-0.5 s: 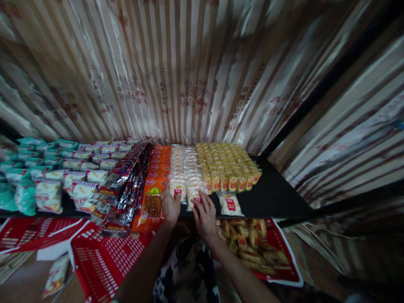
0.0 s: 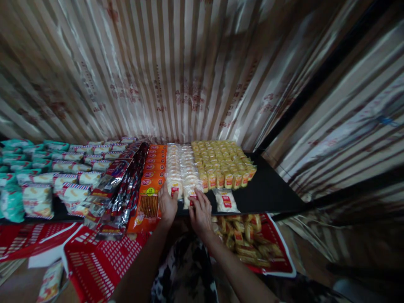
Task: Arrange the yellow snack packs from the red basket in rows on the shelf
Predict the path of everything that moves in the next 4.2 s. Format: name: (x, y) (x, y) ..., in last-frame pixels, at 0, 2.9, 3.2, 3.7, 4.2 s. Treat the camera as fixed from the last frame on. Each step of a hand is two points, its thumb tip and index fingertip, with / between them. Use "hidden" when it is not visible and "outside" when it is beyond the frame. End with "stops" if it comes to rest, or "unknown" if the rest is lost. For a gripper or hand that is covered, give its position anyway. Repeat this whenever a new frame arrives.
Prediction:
white snack pack with red label: hidden (221, 245) (196, 237) (180, 232) (179, 222)
left hand: (175, 192)/(167, 182) (211, 244)/(215, 236) (191, 237)/(191, 229) (175, 232)/(173, 229) (176, 235)/(175, 232)

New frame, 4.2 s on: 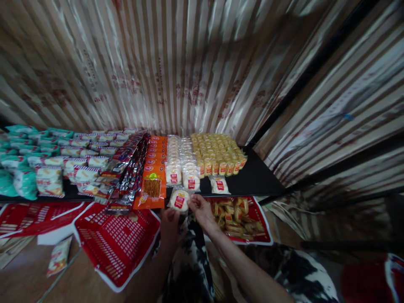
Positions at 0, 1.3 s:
white snack pack with red label: (179, 200) (176, 181)
left hand: (176, 210)/(175, 208) (178, 185)/(170, 175)

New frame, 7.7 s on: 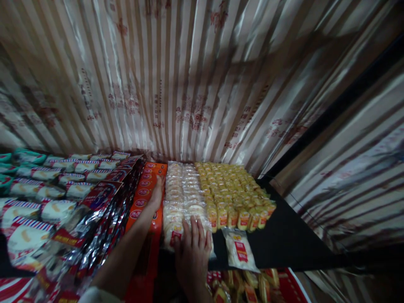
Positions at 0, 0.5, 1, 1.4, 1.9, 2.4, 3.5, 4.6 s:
white snack pack with red label: (241, 251) (241, 251) (241, 251) (241, 251) (241, 251) (241, 251) (245, 270) (199, 245)
right hand: (179, 236)/(184, 221) (178, 236)/(183, 222) (177, 237)/(183, 222) (190, 245)/(190, 224) (209, 260)/(201, 248) (203, 262)/(195, 247) (251, 278)/(255, 248) (212, 264)/(200, 248)

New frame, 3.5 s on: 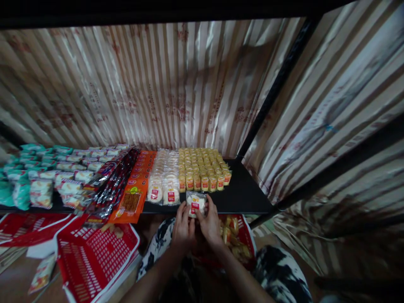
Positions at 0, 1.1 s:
white snack pack with red label: (196, 205) (171, 195)
left hand: (189, 218)/(189, 205) (158, 199)/(150, 190)
right hand: (198, 208)/(205, 195) (178, 204)/(171, 196)

